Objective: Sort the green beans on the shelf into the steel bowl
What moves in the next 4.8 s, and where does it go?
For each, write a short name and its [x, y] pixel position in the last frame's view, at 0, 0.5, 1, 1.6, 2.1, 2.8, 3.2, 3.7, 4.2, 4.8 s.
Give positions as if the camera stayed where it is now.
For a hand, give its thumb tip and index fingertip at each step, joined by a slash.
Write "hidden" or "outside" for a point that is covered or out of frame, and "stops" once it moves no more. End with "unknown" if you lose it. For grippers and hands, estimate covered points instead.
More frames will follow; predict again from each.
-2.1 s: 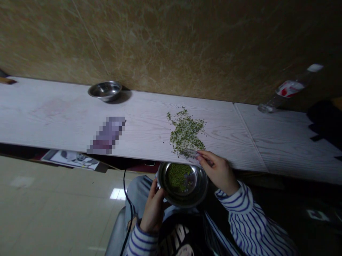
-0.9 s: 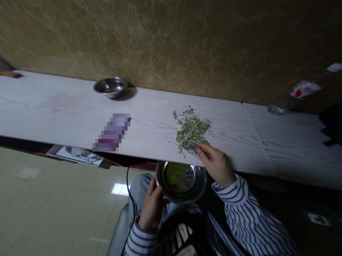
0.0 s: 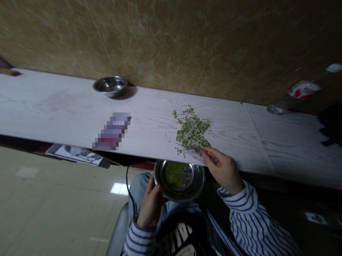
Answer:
steel bowl with green beans: [179, 179] [179, 179] [178, 179] [176, 178] [172, 176] [173, 177] [161, 173] [159, 175] [172, 187] [181, 187]
clear plastic protractor: [195, 151] [196, 150] [190, 151] [187, 148] [180, 148] [181, 146] [173, 140] [163, 154] [184, 158] [212, 155]
left hand: [164, 182]/[160, 172] [164, 184]/[161, 172] [162, 182]/[159, 172] [160, 183]/[158, 172] [158, 183]/[155, 170] [157, 182]/[154, 170] [146, 180]/[144, 168] [143, 184]/[140, 169] [155, 194]/[151, 178] [165, 193]/[161, 179]
right hand: [204, 155]/[200, 148] [205, 155]/[201, 148] [200, 154]/[196, 148] [196, 150]/[192, 144] [190, 149]/[186, 144] [189, 149]/[187, 143] [181, 142]/[179, 137] [172, 154]/[168, 149] [194, 161]/[189, 154] [218, 157]/[215, 150]

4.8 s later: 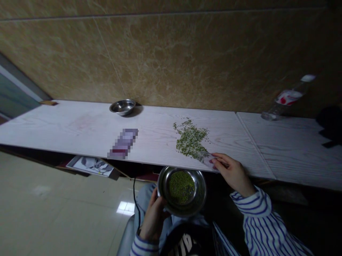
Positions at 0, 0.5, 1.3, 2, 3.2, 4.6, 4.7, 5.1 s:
steel bowl with green beans: [182, 191] [183, 187] [186, 186] [187, 186] [191, 188] stops
clear plastic protractor: [207, 159] [210, 153] [191, 145] [196, 138] [218, 147] [211, 155] [209, 156] [211, 158]
left hand: [167, 195]/[164, 184] [168, 190]/[165, 180] [170, 184]/[166, 179] [173, 185]/[169, 178] [177, 187]/[173, 179] [177, 191]/[172, 180] stops
right hand: [212, 160]/[209, 155] [216, 154]/[214, 150] [198, 142]/[194, 140] [203, 139]/[199, 136] [223, 148]/[223, 145] [217, 156]/[216, 152] [215, 157]/[214, 153] [217, 160]/[216, 155]

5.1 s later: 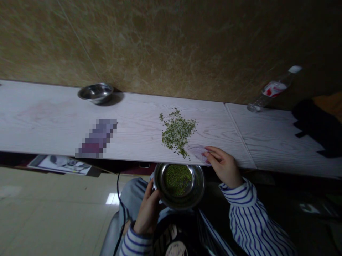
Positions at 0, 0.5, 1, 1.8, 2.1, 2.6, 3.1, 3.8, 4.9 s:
right hand: [205, 154]/[204, 149] [211, 159]/[209, 154] [207, 157]/[204, 152] [207, 152]/[204, 148] [204, 154]/[202, 149] [204, 156]/[201, 152] [204, 157]/[201, 152] [204, 155]/[202, 150] [201, 152]/[198, 148]

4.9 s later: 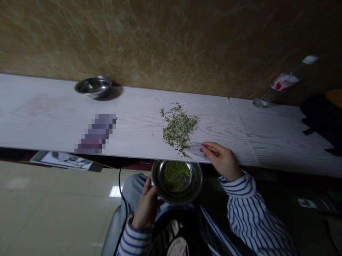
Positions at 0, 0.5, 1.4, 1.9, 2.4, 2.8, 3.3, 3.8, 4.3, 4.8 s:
steel bowl with green beans: [177, 181] [177, 181] [175, 181] [175, 181] [179, 181] [174, 181] [166, 181] [165, 181] [170, 183] [173, 183]
clear plastic protractor: [195, 149] [191, 149] [185, 145] [181, 151] [196, 152] [181, 154] [187, 155] [200, 152] [202, 150] [187, 150]
left hand: [161, 185]/[158, 174] [161, 187]/[159, 173] [158, 186]/[155, 173] [158, 187]/[155, 173] [163, 187]/[160, 172] [158, 189]/[155, 174] [153, 190]/[150, 177] [151, 191]/[148, 178] [153, 189]/[150, 177] [156, 187]/[152, 176]
right hand: [203, 149]/[200, 145] [199, 150]/[196, 144] [193, 147]/[190, 142] [190, 149]/[185, 144] [203, 152]/[201, 147] [189, 154]/[186, 148] [197, 157]/[194, 151] [209, 154]/[207, 148] [210, 151]/[208, 145] [196, 148]/[191, 145]

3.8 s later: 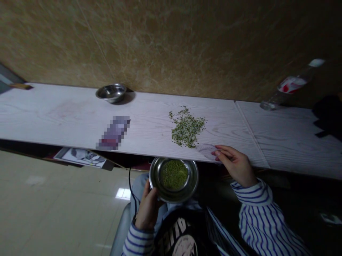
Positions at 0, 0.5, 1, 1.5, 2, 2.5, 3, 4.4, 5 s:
steel bowl with green beans: [174, 178] [179, 181] [181, 181] [180, 179] [181, 179] stops
clear plastic protractor: [207, 151] [209, 149] [195, 149] [185, 137] [192, 130] [191, 133] [195, 140] [199, 144] [199, 147]
left hand: [161, 186]/[158, 175] [163, 184]/[159, 174] [166, 183]/[161, 174] [165, 180]/[160, 172] [166, 179]/[161, 171] [166, 180]/[162, 172] [167, 181]/[162, 173] stops
right hand: [216, 152]/[214, 147] [217, 150]/[215, 145] [204, 147]/[199, 145] [193, 135]/[188, 133] [200, 129]/[196, 125] [199, 133]/[195, 130] [203, 139]/[199, 136] [208, 144]/[203, 141] [209, 146]/[204, 144]

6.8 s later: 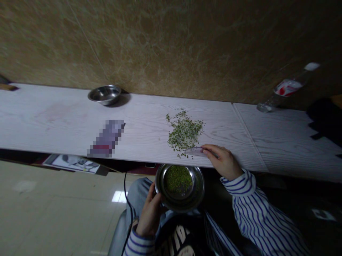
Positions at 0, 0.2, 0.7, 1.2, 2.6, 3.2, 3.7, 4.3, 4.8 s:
clear plastic protractor: [196, 151] [198, 151] [196, 149] [203, 145] [204, 151] [198, 151] [196, 150] [192, 148] [190, 150]
right hand: [205, 151]/[200, 147] [207, 151]/[202, 147] [206, 149]/[201, 146] [211, 146]/[207, 142] [213, 151]/[208, 147] [208, 152]/[203, 148] [206, 150]/[201, 146] [202, 148]/[197, 144] [199, 149]/[195, 145]

